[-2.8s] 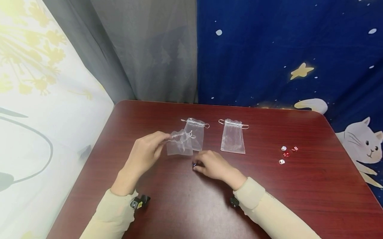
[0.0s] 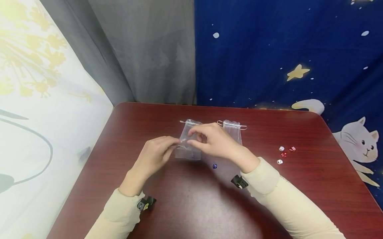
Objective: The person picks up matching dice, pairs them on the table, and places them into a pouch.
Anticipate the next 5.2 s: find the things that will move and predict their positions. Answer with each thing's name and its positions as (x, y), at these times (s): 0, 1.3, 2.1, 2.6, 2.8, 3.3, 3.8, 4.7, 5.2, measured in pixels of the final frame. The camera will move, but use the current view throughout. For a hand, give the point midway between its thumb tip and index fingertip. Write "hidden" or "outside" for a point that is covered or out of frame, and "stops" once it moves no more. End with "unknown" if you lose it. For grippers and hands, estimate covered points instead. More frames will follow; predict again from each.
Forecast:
blue die: (215, 166) (215, 166) (215, 166) (215, 165) (216, 165) (215, 159) (216, 144) (204, 135) (196, 137)
right hand: (185, 140) (211, 145) (211, 157) (210, 165) (211, 167) (211, 163) (210, 147) (198, 138) (191, 140)

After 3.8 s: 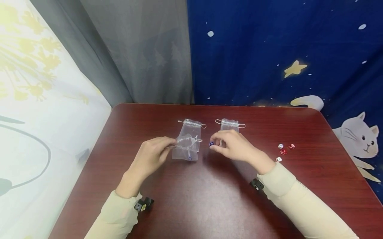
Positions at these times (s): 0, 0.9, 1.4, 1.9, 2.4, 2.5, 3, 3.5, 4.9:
blue die: (212, 143) (198, 135) (190, 137) (194, 147) (198, 157) (197, 157) (199, 156) (191, 160) hidden
left hand: (172, 145) (176, 146) (178, 145) (179, 146) (177, 144) (177, 144) (174, 138) (166, 134) unknown
right hand: (207, 147) (194, 137) (187, 139) (189, 139) (194, 144) (196, 145) (200, 138) (202, 137) unknown

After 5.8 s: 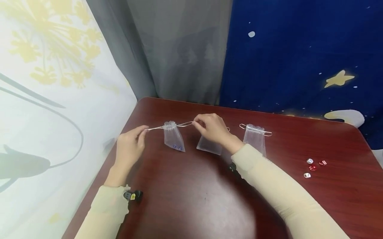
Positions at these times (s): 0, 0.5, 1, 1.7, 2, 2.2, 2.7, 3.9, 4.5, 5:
sheer white drawstring pouch: (174, 137) (171, 137) (169, 145) (162, 145) stops
white die: (307, 175) (307, 175) (307, 175) (307, 175) (307, 175) (307, 175) hidden (310, 175) (302, 172) (285, 167)
left hand: (143, 128) (149, 123) (162, 122) (195, 133) (199, 135) (200, 135) (206, 144) (206, 154) (205, 154) unknown
right hand: (190, 123) (196, 114) (210, 120) (233, 127) (242, 130) (248, 132) (268, 137) (302, 176) (294, 173) (279, 168)

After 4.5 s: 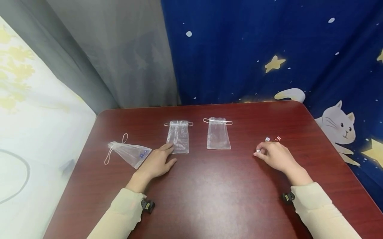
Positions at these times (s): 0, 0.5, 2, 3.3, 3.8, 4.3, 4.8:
white die: (259, 151) (244, 150) (198, 159) (191, 166) stops
right hand: (253, 153) (239, 152) (193, 162) (185, 170) (192, 162) (204, 158) (215, 154)

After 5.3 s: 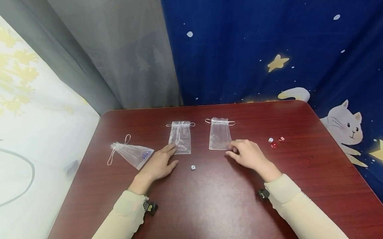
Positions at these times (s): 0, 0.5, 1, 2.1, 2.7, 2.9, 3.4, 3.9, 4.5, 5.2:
white die: (271, 140) (271, 140) (271, 140) (271, 140) (271, 139) (270, 138) (261, 138) (248, 142) (234, 146) (216, 158)
right hand: (225, 153) (235, 147) (245, 143) (264, 137) (266, 141) (265, 141) (257, 140) (244, 143) (230, 147) (211, 161)

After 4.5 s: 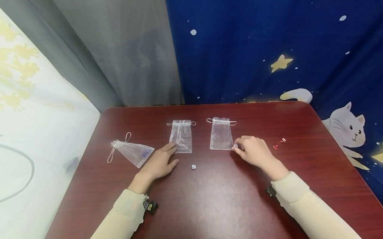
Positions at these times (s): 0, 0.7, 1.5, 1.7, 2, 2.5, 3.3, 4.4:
white die: (236, 146) (217, 158) (204, 166) stops
left hand: (175, 153) (174, 154) (174, 154) (174, 154) (174, 154) (175, 153) (169, 139) (169, 138)
right hand: (231, 148) (212, 161) (199, 170) (198, 170) (198, 171) (197, 167) (201, 157) (206, 136)

